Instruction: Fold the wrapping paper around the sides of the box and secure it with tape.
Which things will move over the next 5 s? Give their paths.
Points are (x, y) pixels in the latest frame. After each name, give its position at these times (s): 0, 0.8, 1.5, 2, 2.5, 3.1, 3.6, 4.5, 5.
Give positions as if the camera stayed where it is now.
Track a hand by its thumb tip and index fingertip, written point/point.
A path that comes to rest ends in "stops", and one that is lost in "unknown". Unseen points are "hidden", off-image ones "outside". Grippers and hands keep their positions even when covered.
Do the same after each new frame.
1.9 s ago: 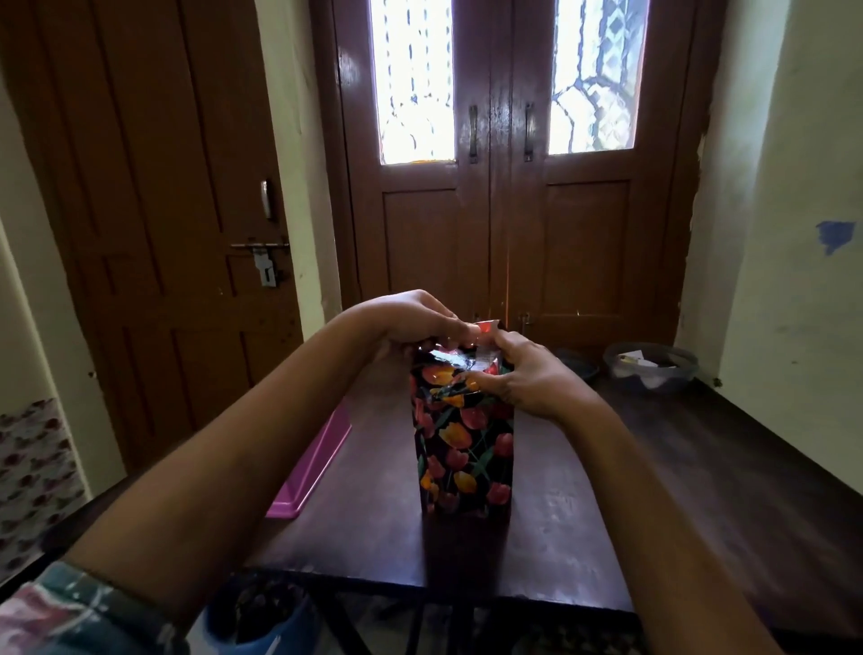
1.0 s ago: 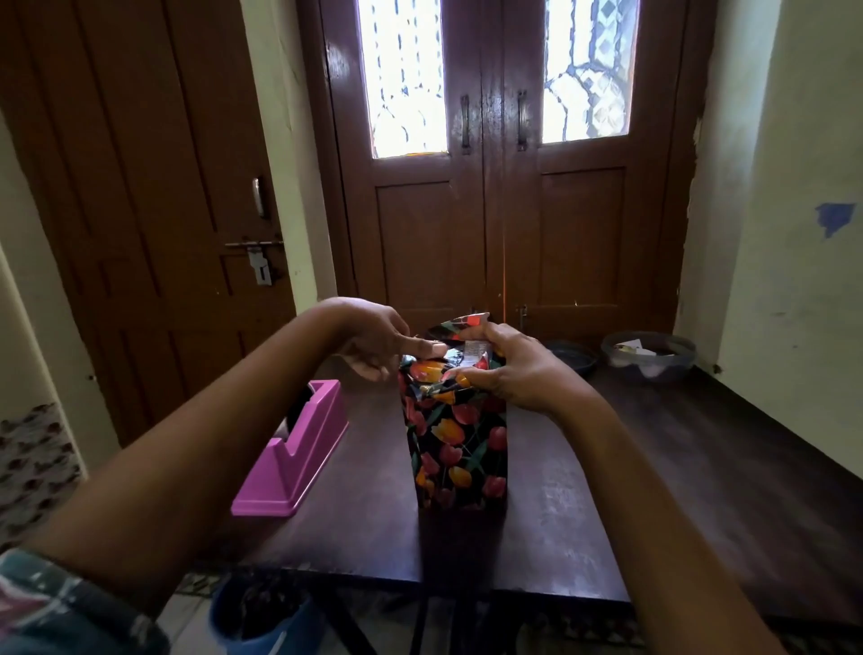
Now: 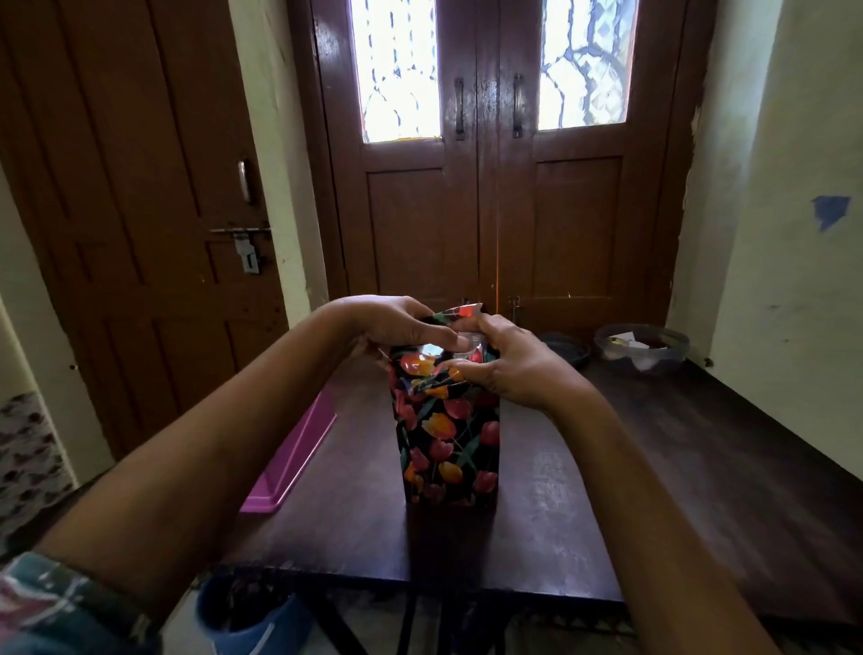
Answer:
box in black tulip-print wrapping paper: (446, 424) (447, 423) (437, 416) (443, 414) (455, 407) (453, 400) (456, 415) stops
left hand: (463, 344)/(445, 345) (421, 356)/(438, 312) (406, 328)/(414, 339) (415, 338)/(423, 343) (413, 324)/(436, 332) (447, 293)/(449, 288) (456, 292)/(465, 274) (475, 280)/(491, 282) (402, 295)/(432, 271)
right hand: (438, 359)/(444, 319) (439, 362)/(442, 322) (461, 303)/(493, 337) (481, 290)/(484, 314) (507, 260)/(491, 270) (470, 308)/(492, 267) (441, 355)/(505, 272) (447, 372)/(497, 285) (457, 370)/(482, 289)

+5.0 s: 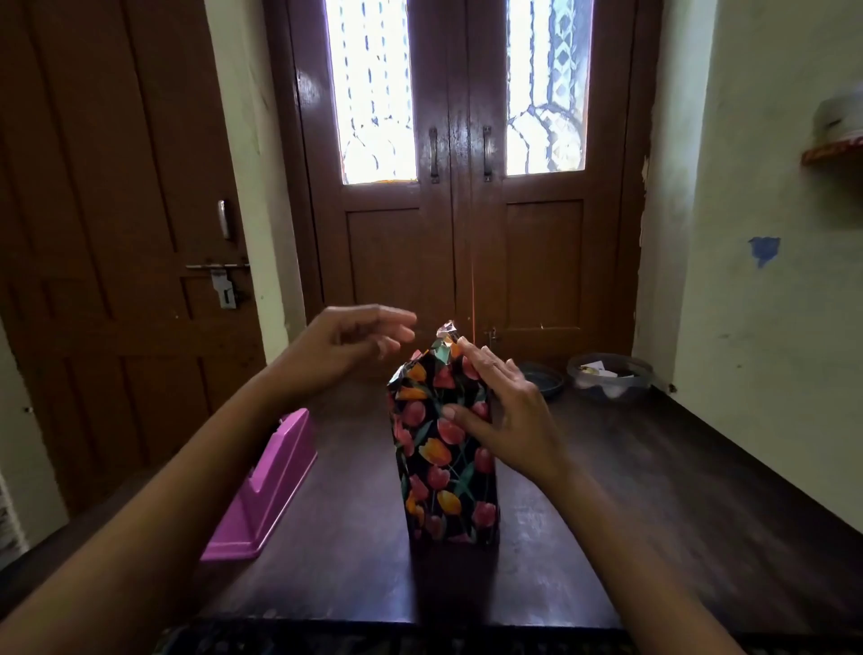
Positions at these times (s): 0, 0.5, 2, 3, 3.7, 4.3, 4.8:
left hand: (387, 336)/(415, 313) (419, 363)/(430, 351) (417, 363)/(429, 356) (402, 362)/(420, 366) (415, 396)/(423, 373) (420, 321)/(415, 341) (443, 316)/(431, 319)
right hand: (440, 406)/(461, 329) (425, 399)/(440, 323) (423, 347)/(428, 329) (419, 352)/(414, 346) (457, 342)/(439, 334) (427, 433)/(419, 362) (432, 423)/(431, 354)

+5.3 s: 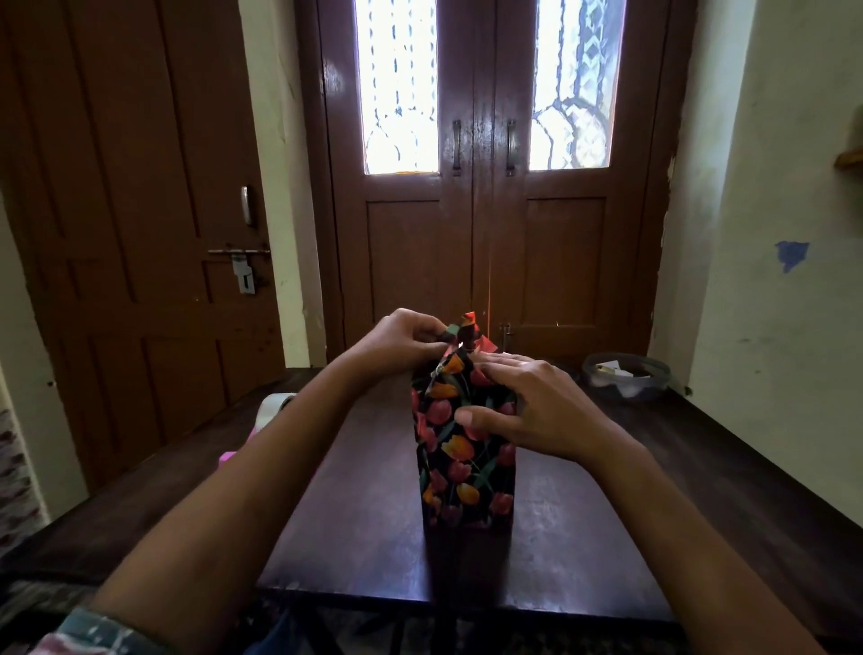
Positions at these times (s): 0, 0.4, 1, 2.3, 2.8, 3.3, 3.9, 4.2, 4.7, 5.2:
left hand: (453, 345)/(457, 346) (462, 348)/(456, 350) (431, 369)/(443, 359) (280, 402)/(275, 415) (250, 419)/(255, 449) (241, 456)/(241, 459) (217, 491)/(215, 510) (335, 364)/(340, 380) (460, 337)/(448, 352) (464, 353)/(427, 355)
right hand: (456, 412)/(451, 350) (493, 329)/(474, 357) (446, 382)/(463, 328) (449, 377)/(444, 343) (452, 380)/(449, 345) (450, 380)/(449, 343) (449, 381)/(448, 343) (443, 387)/(443, 348) (447, 390)/(481, 301) (447, 390)/(485, 301)

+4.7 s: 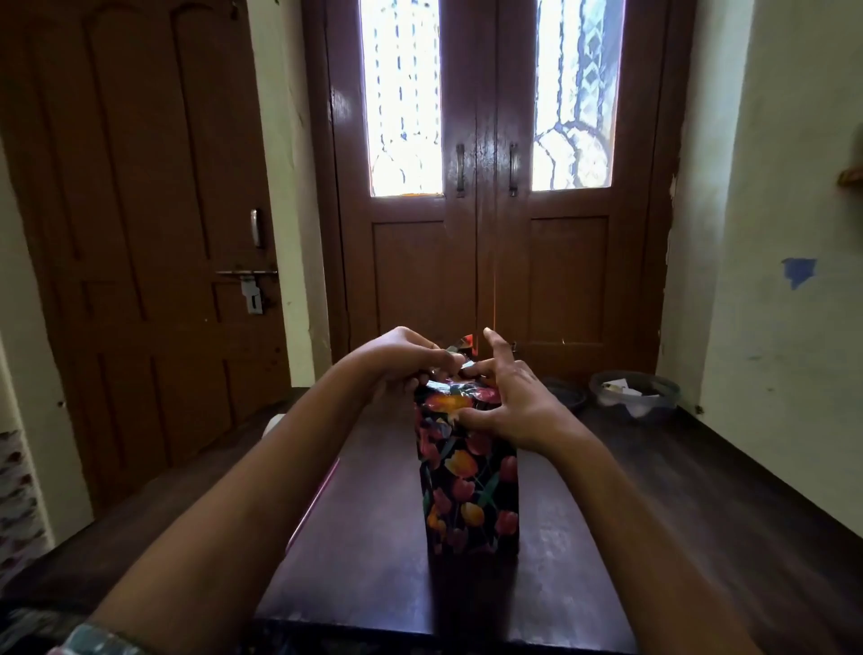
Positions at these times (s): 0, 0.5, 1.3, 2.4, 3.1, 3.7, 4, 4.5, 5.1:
box in black tulip-print wrapping paper: (469, 466) (470, 468) (467, 461) (468, 456) (467, 455) (472, 459) (474, 460) (471, 456) (467, 440)
left hand: (464, 358)/(452, 374) (468, 374)/(430, 376) (464, 360)/(455, 365) (470, 377)/(485, 341) (449, 346)/(459, 343) (444, 357)/(450, 355) (456, 374)/(453, 351) (468, 360)/(462, 356) (470, 360)/(469, 359)
right hand: (451, 413)/(484, 322) (451, 412)/(488, 323) (454, 403)/(495, 341) (473, 384)/(467, 377) (469, 385)/(464, 375) (472, 388)/(468, 373) (464, 387)/(465, 373) (468, 390)/(464, 369) (463, 394)/(466, 372)

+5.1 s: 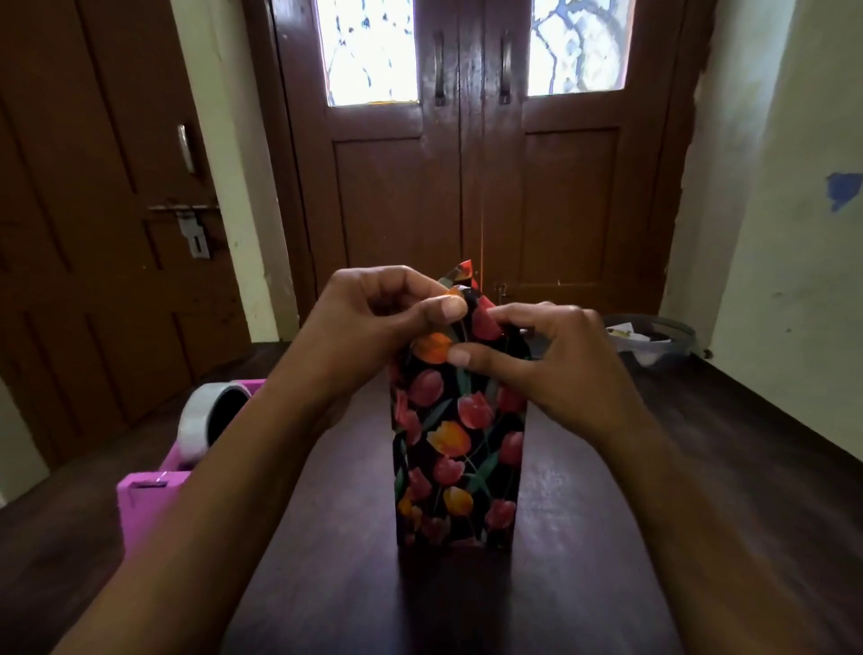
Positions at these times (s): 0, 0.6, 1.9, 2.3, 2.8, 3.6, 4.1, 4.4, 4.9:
box in black tulip-print wrapping paper: (457, 425) (456, 432) (441, 436) (441, 442) (444, 444) (448, 447) (450, 449) (442, 453) (442, 455)
left hand: (461, 305)/(459, 304) (457, 292)/(443, 307) (428, 330)/(432, 325) (411, 314)/(431, 335) (404, 308)/(411, 337) (404, 320)/(376, 303) (395, 323)/(390, 333) (185, 408)/(178, 431) (167, 460)/(175, 468)
right hand: (451, 358)/(454, 323) (423, 383)/(499, 279) (418, 357)/(478, 257) (404, 359)/(433, 312) (411, 362)/(437, 308) (417, 370)/(437, 307) (416, 369)/(441, 310) (412, 377)/(435, 310) (409, 380)/(439, 314)

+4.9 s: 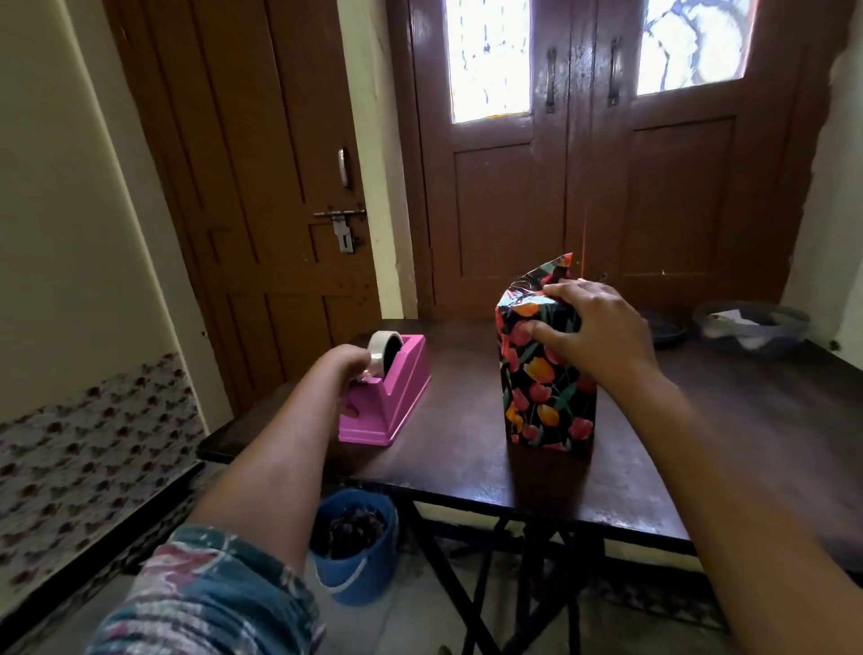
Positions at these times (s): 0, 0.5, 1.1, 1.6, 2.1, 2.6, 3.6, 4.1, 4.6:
pink tape dispenser: (384, 389) (394, 384) (429, 396) stops
piece of clear tape: hidden hidden (386, 351) (378, 357) (359, 382) (361, 386) (433, 281) hidden hidden
left hand: (369, 368)/(370, 376) (376, 332)/(389, 351) (370, 336)/(378, 348) (362, 349)/(368, 356) (356, 385)/(360, 395) (363, 394)/(364, 397) (430, 282)/(434, 301) (554, 269)/(541, 284) (558, 284)/(547, 292)
right hand: (526, 318)/(547, 279) (524, 317)/(548, 280) (525, 317)/(549, 280) (526, 315)/(550, 280) (527, 316)/(551, 282) (528, 314)/(551, 283) (538, 289)/(543, 286) (539, 298)/(562, 273) (536, 296)/(567, 265)

